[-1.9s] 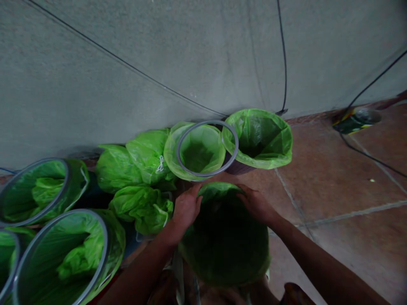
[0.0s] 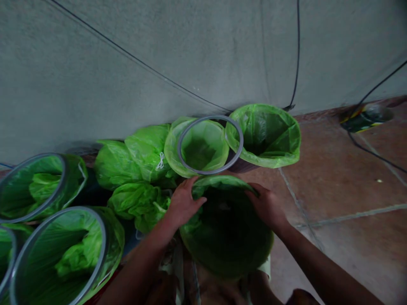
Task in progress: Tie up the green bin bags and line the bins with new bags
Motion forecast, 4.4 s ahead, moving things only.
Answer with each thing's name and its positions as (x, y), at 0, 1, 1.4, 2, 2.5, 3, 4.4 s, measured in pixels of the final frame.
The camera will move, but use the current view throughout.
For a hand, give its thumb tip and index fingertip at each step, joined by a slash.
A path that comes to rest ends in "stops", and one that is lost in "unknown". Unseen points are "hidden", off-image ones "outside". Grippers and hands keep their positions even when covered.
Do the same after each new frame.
gray plastic bin ring: (211, 145) (211, 145) (208, 145) (225, 222) (224, 237) (229, 233) (219, 242)
empty green bin bag: (226, 226) (227, 233) (228, 236) (244, 301) stops
blue plastic bin: (226, 232) (228, 238) (227, 248) stops
left hand: (203, 197)/(198, 178) (200, 198)/(202, 192) (195, 202)/(189, 186) (157, 181)/(172, 182) (180, 211)/(183, 206) (184, 215)/(187, 208) (172, 213)/(172, 206)
right hand: (247, 192)/(243, 188) (221, 188)/(216, 185) (233, 155)/(232, 162) (277, 228)/(272, 238) (269, 241)/(268, 251) (271, 230)/(266, 227) (264, 208)/(262, 205)

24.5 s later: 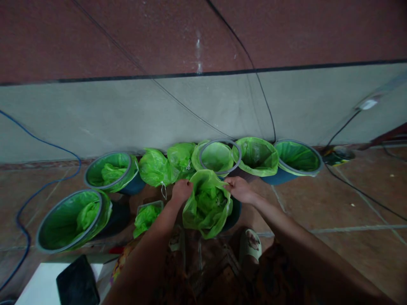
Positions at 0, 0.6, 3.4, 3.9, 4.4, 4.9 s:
filled green drawstring bag: (207, 202) (214, 198) (223, 199) (228, 200) stops
left hand: (189, 183)/(190, 188) (194, 171)/(193, 178) (201, 186)/(202, 185) (218, 166)/(218, 163) (229, 168)/(233, 162) (225, 176)/(225, 184)

